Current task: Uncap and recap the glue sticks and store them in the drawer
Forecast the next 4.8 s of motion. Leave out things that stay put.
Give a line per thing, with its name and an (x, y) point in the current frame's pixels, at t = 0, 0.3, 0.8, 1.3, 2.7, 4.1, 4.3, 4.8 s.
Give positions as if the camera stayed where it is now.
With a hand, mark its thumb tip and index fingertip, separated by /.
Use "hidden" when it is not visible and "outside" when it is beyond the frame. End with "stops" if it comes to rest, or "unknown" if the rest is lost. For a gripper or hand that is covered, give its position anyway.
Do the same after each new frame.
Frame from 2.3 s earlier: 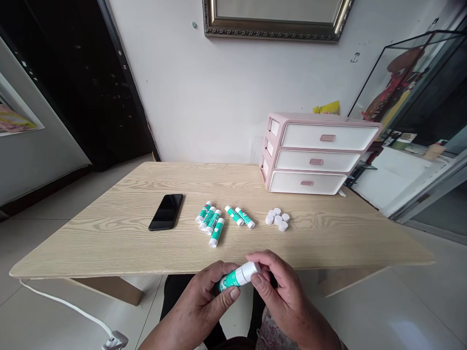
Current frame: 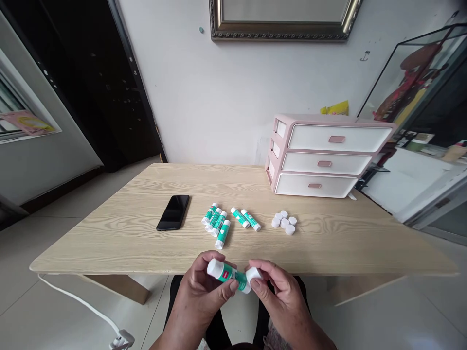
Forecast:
green and white glue stick: (228, 275) (231, 278) (237, 282) (231, 282) (237, 258) (248, 208) stops
white glue stick cap: (254, 276) (259, 267) (252, 272) (240, 277) (239, 245) (241, 205) stops
left hand: (237, 280)/(225, 262) (237, 278)/(239, 262) (244, 293)/(251, 268) (242, 283)/(248, 282) (234, 249)/(239, 246) (209, 237)/(210, 246) stops
right hand: (253, 281)/(249, 266) (258, 271)/(255, 258) (253, 275)/(247, 260) (245, 293)/(236, 263) (236, 270)/(234, 259) (251, 209)/(250, 209) (251, 209)/(249, 211) (251, 228)/(250, 222)

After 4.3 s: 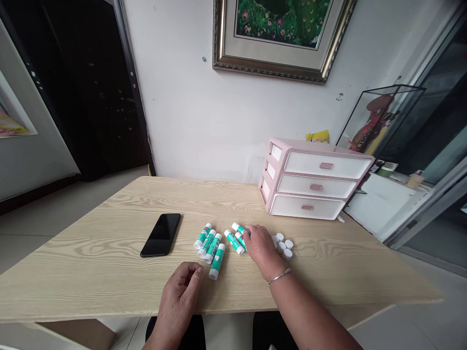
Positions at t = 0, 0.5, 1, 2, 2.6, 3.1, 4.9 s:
green and white glue stick: (241, 239) (243, 245) (244, 243) hidden (233, 275) (236, 280) hidden
white glue stick cap: (287, 254) (287, 254) (287, 254) (285, 253) (274, 257) (247, 269) hidden
right hand: (246, 231)/(244, 233) (247, 252)/(246, 246) (254, 252)/(249, 243) (283, 252)/(287, 247) (276, 256)/(269, 253) (253, 268)/(246, 259) (242, 285)/(240, 278)

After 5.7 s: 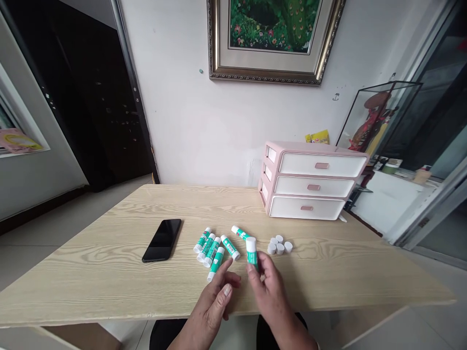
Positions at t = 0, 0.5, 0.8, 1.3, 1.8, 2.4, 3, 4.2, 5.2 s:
green and white glue stick: (252, 259) (246, 248) (246, 249) (250, 247) stops
green and white glue stick: (230, 247) (230, 247) (230, 247) (229, 246) (234, 255) (221, 282) (228, 282) (234, 284) (217, 291)
white glue stick cap: (251, 244) (239, 243) stops
white glue stick cap: (280, 248) (280, 248) (280, 248) (280, 248) (280, 248) (280, 248) (279, 248) (241, 275) (217, 277)
left hand: (230, 283)/(233, 260) (228, 284)/(238, 274) (228, 284)/(239, 278) (228, 284)/(239, 289) (227, 280)/(236, 279) (229, 277)/(233, 278) (233, 281)/(237, 276) (240, 289)/(243, 291) (219, 269)/(223, 303)
right hand: (249, 264)/(248, 254) (249, 253)/(248, 247) (249, 253)/(248, 246) (231, 256)/(234, 257) (237, 268)/(236, 270) (265, 268)/(260, 263) (279, 252)/(272, 244) (245, 280)/(236, 263) (247, 280)/(240, 276)

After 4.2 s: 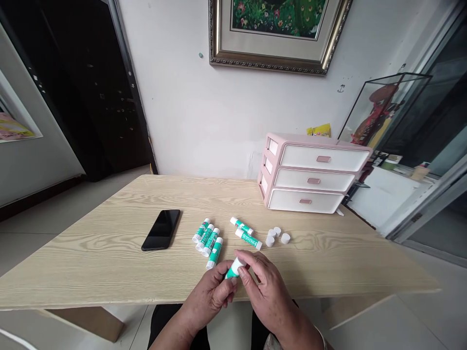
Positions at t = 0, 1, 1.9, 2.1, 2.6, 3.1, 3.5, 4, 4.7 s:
green and white glue stick: (232, 272) (216, 277) (227, 267) (227, 264) (234, 262) (237, 240) (240, 242) stops
white glue stick cap: (239, 264) (216, 265) (230, 252) (229, 251) (231, 249) (232, 236) stops
left hand: (238, 277)/(241, 279) (218, 259)/(221, 290) (222, 261)/(224, 247) (227, 260)/(226, 242) (227, 270)/(225, 245) (225, 271)/(230, 269) (228, 272)/(227, 272) (221, 258)/(219, 246) (218, 262)/(217, 261)
right hand: (243, 269)/(235, 253) (244, 268)/(238, 265) (230, 278)/(232, 269) (227, 277)/(230, 265) (231, 268)/(234, 251) (244, 248)/(236, 236) (245, 250)/(242, 240) (274, 240)/(273, 232) (269, 242)/(268, 232)

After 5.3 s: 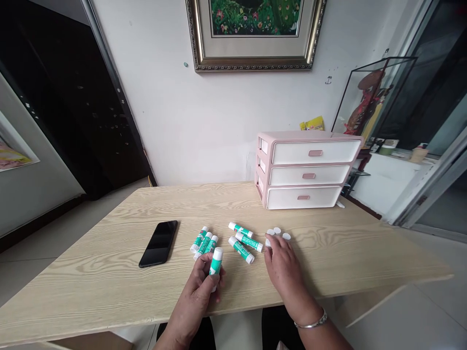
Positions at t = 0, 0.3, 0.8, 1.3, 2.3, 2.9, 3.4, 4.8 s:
green and white glue stick: (215, 266) (217, 269) (225, 272) (227, 272) (211, 284) (212, 284) hidden (228, 250)
white glue stick cap: (269, 243) (268, 244) (244, 254) (233, 262) (211, 275) (212, 275) hidden (221, 242)
left hand: (217, 272)/(219, 255) (223, 270)/(227, 259) (230, 281)/(236, 270) (232, 283)/(241, 266) (212, 268)/(221, 293) (212, 268)/(220, 293) unknown
right hand: (268, 245)/(264, 236) (267, 246)/(263, 239) (245, 256)/(241, 246) (238, 265)/(232, 253) (244, 277)/(236, 271) (244, 277)/(236, 273) (243, 277)/(234, 273) (272, 248)/(266, 240)

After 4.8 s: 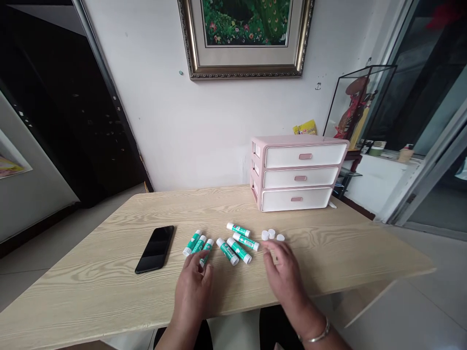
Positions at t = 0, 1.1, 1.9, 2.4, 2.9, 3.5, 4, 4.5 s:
green and white glue stick: (206, 253) (203, 252) (204, 254) (205, 255) (210, 273) (218, 284) (209, 293) (212, 266)
white glue stick cap: (280, 238) (280, 238) (278, 242) (277, 242) (246, 253) (222, 270) (213, 275) (211, 248)
left hand: (209, 261)/(209, 252) (200, 261)/(200, 251) (200, 262)/(200, 259) (204, 261)/(201, 264) (214, 279)/(214, 276) (221, 292)/(226, 276) (214, 271)/(220, 292) (214, 245)/(219, 268)
right hand: (266, 250)/(260, 242) (252, 235)/(249, 242) (278, 243)/(273, 236) (276, 244)/(272, 237) (247, 252)/(242, 243) (230, 269)/(224, 257) (221, 281)/(209, 264) (223, 262)/(217, 245)

